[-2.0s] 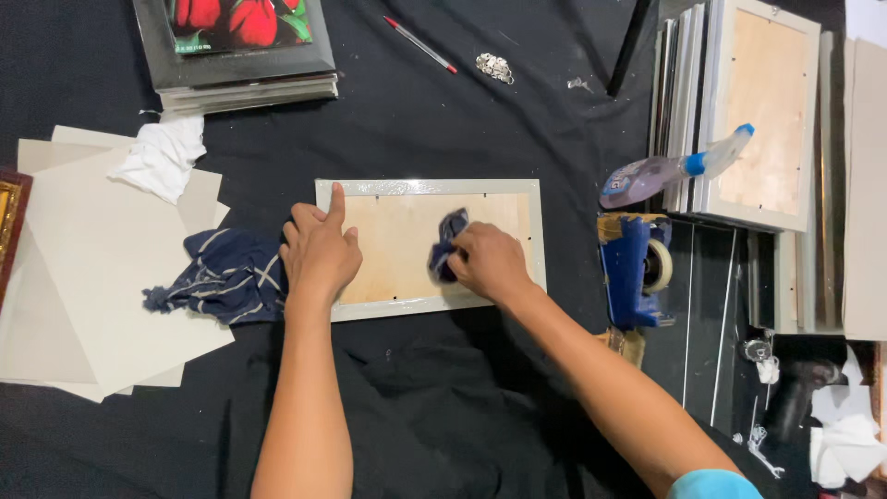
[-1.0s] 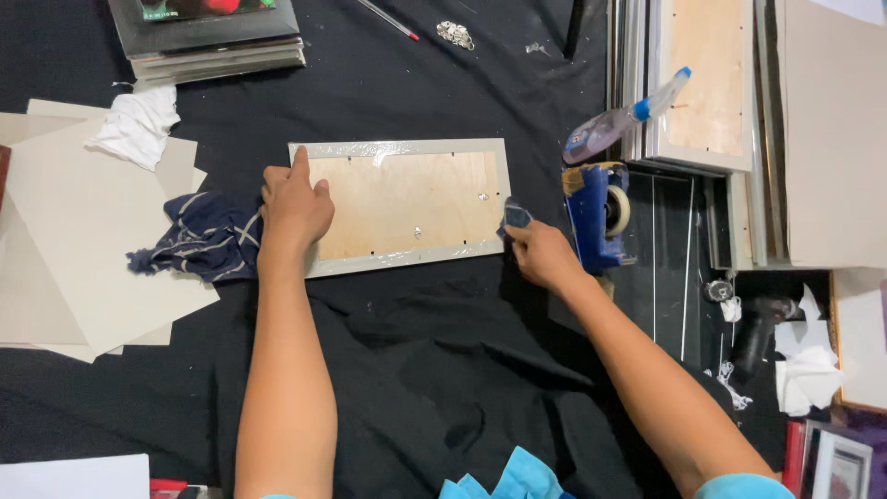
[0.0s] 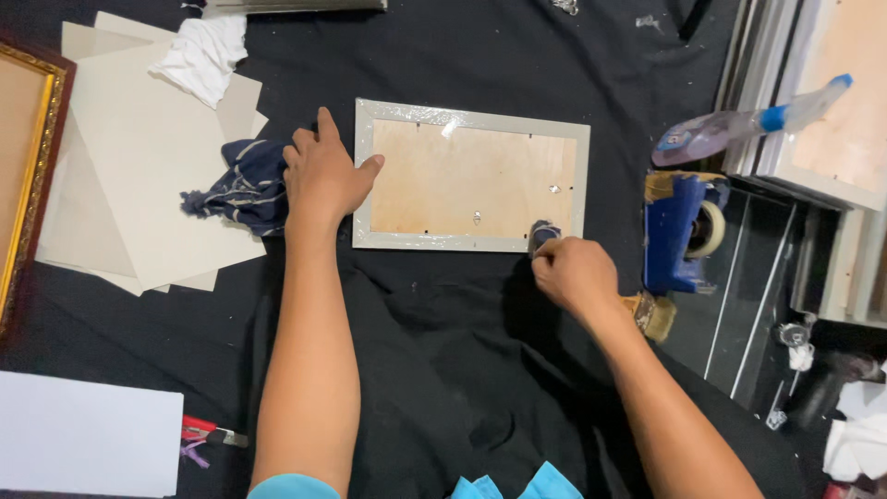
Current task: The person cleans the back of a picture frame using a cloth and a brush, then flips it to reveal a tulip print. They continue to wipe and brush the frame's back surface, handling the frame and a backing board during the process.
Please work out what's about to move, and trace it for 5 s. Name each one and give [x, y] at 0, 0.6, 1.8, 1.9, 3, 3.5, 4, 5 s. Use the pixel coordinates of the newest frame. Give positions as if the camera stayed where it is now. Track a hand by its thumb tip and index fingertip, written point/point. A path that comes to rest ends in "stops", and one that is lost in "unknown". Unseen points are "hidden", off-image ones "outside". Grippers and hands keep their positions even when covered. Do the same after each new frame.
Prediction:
small dark blue cloth: [543, 236] [437, 236] [395, 148] [387, 160] [615, 194] [625, 201] stops
paintbrush with red-tipped handle: [644, 310] [644, 310] [644, 310] [644, 310] [644, 310] [631, 286] [490, 245] [483, 187]
left hand: [377, 158]/[317, 115] [366, 131]/[311, 107] [348, 138]/[316, 113] [358, 139]/[331, 111] [402, 161]/[373, 117] [389, 144]/[345, 106] [381, 140]/[346, 121] [355, 124]/[333, 120]
right hand: [542, 261]/[536, 258] [440, 271]/[437, 243] [392, 186]/[385, 164] [382, 194]/[382, 180] [610, 240]/[621, 199] [612, 298]/[626, 280] [495, 245]/[495, 237] [506, 182]/[505, 172]

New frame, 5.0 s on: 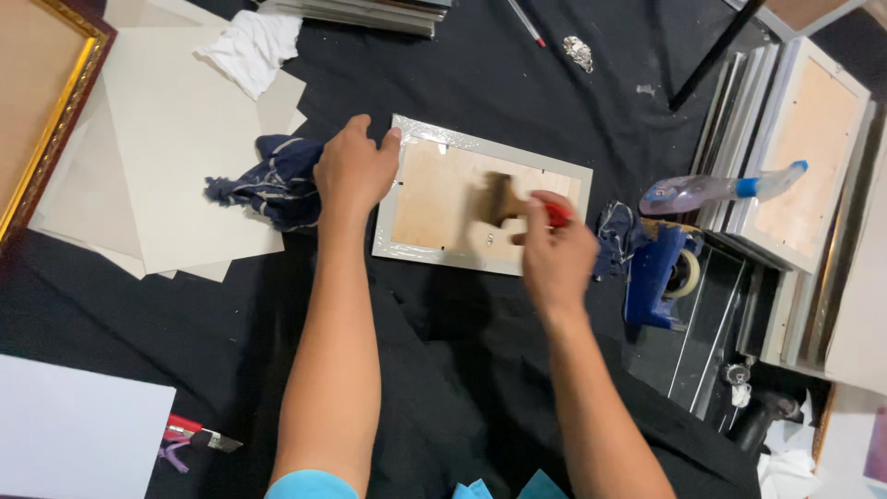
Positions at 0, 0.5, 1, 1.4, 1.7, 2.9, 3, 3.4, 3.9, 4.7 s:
paintbrush with red-tipped handle: [517, 205] [434, 178] [685, 284] [638, 352] [673, 343] [761, 296] [719, 295] [673, 286] [654, 205] [592, 202]
left hand: [392, 131]/[364, 124] [380, 137]/[361, 123] [492, 208]/[477, 175] [559, 228]/[542, 246] [577, 222]/[555, 235] [597, 231]/[550, 239] [559, 243]/[521, 239] [487, 196]/[459, 175] [444, 165]/[408, 150] [349, 115]/[327, 117]
right hand: [532, 204]/[529, 195] [445, 173]/[441, 160] [662, 254]/[652, 274] [533, 333]/[536, 323] [573, 299]/[570, 292] [682, 243]/[657, 250] [653, 248]/[634, 259] [642, 262]/[632, 271] [621, 220]/[616, 210] [594, 195]/[594, 195]

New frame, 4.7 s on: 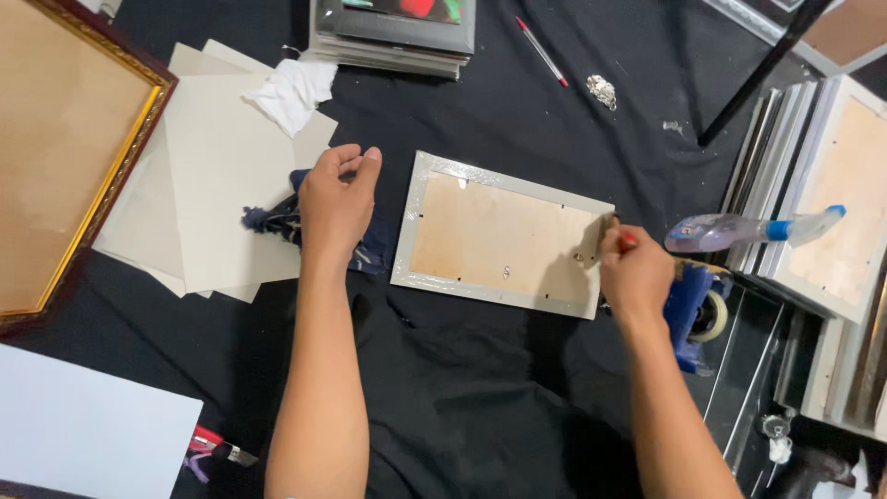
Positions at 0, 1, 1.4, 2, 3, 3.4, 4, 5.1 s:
paintbrush with red-tipped handle: [610, 243] [434, 295] [423, 312] [642, 290] [645, 234] [430, 183] [502, 330] [601, 374]
left hand: [376, 152]/[357, 152] [399, 166]/[383, 158] [423, 184]/[395, 165] [443, 218]/[405, 172] [435, 172]/[382, 142] [395, 151]/[354, 141] [436, 186]/[397, 161] [451, 200]/[416, 164]
right hand: [615, 233]/[616, 233] [436, 309]/[434, 294] [417, 326]/[417, 314] [654, 296]/[645, 289] [657, 229]/[648, 237] [426, 177]/[430, 177] [503, 329]/[506, 332] [631, 298]/[637, 301]

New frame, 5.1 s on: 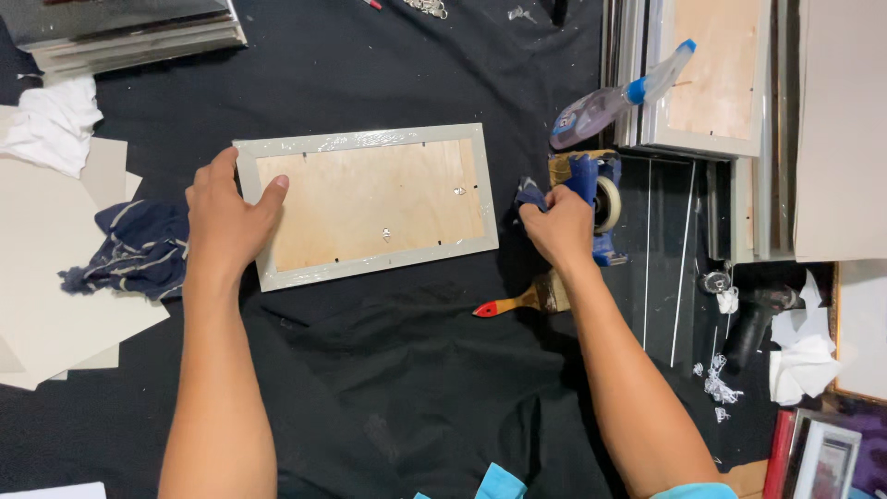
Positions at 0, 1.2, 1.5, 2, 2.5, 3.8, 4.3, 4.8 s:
small dark blue cloth: [531, 198] [490, 207] [467, 137] [304, 149] [234, 219] [493, 198] [503, 200] [476, 192]
left hand: [281, 182]/[231, 156] [293, 212]/[238, 173] [280, 213]/[243, 184] [224, 199]/[220, 177] [253, 191]/[229, 172] [301, 215]/[233, 166] [298, 216]/[232, 170] [276, 211]/[232, 192]
right hand: [534, 213]/[542, 213] [511, 214]/[509, 215] [490, 152]/[483, 136] [352, 157]/[350, 141] [305, 268]/[294, 254] [501, 220]/[495, 209] [535, 210]/[529, 199] [516, 210]/[511, 195]

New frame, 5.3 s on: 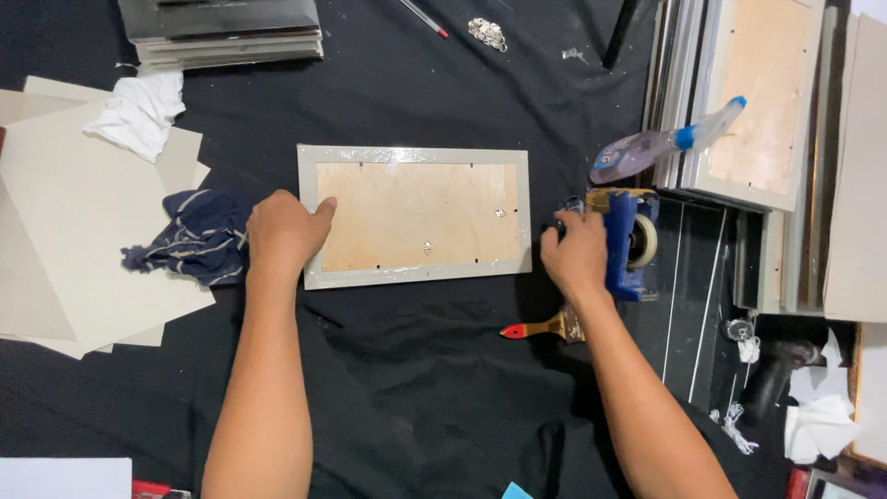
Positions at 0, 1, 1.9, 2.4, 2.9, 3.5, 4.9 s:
white picture frame with wooden back: [417, 215] [425, 209] [435, 197] [437, 198] [443, 201] [438, 201] [451, 170]
small dark blue cloth: [568, 216] [619, 248] stops
tulip print card with grey back: hidden hidden [423, 263] [435, 266] [399, 266] hidden hidden
left hand: [327, 203]/[292, 209] [322, 175]/[305, 190] [337, 168]/[338, 182] [328, 174]/[327, 192] [342, 175]/[342, 192] [341, 177]/[337, 187] [333, 183]/[341, 156]
right hand: [554, 230]/[558, 215] [543, 221]/[543, 228] [482, 264]/[510, 259] [528, 237]/[527, 225] [548, 215]/[535, 206] [550, 206]/[535, 208] [567, 226]/[571, 170]

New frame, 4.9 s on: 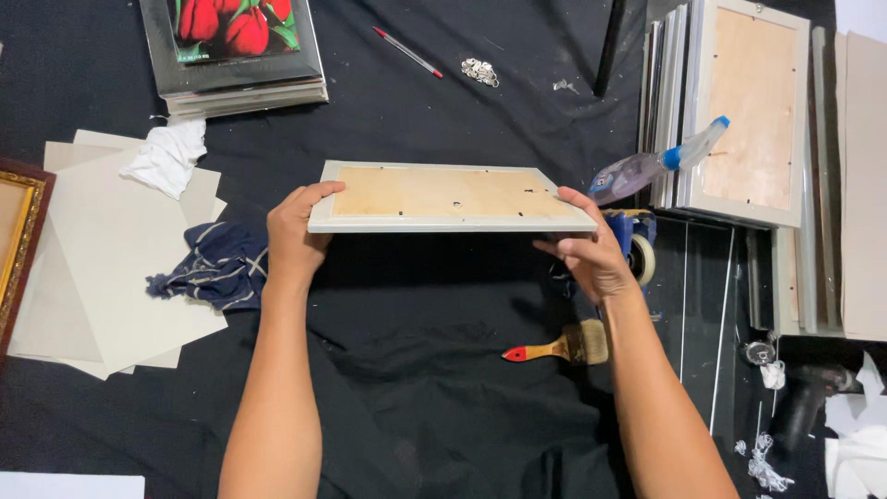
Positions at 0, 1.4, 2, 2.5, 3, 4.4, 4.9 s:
white picture frame with wooden back: [443, 195] [435, 250] [430, 251] stops
paintbrush with red-tipped handle: [564, 347] [564, 347] [564, 347] [557, 354] [356, 374] [570, 223] [558, 230]
left hand: [336, 211]/[342, 186] [359, 227]/[322, 230] [351, 232]/[315, 228] [351, 246]/[307, 228] [361, 260]/[314, 230] [356, 265]/[304, 241] [354, 266]/[301, 236]
right hand: [559, 246]/[564, 193] [500, 247]/[542, 211] [524, 237]/[539, 214] [543, 336]/[548, 325] [405, 329]/[400, 318] [579, 225]/[575, 224] [572, 223]/[565, 233]

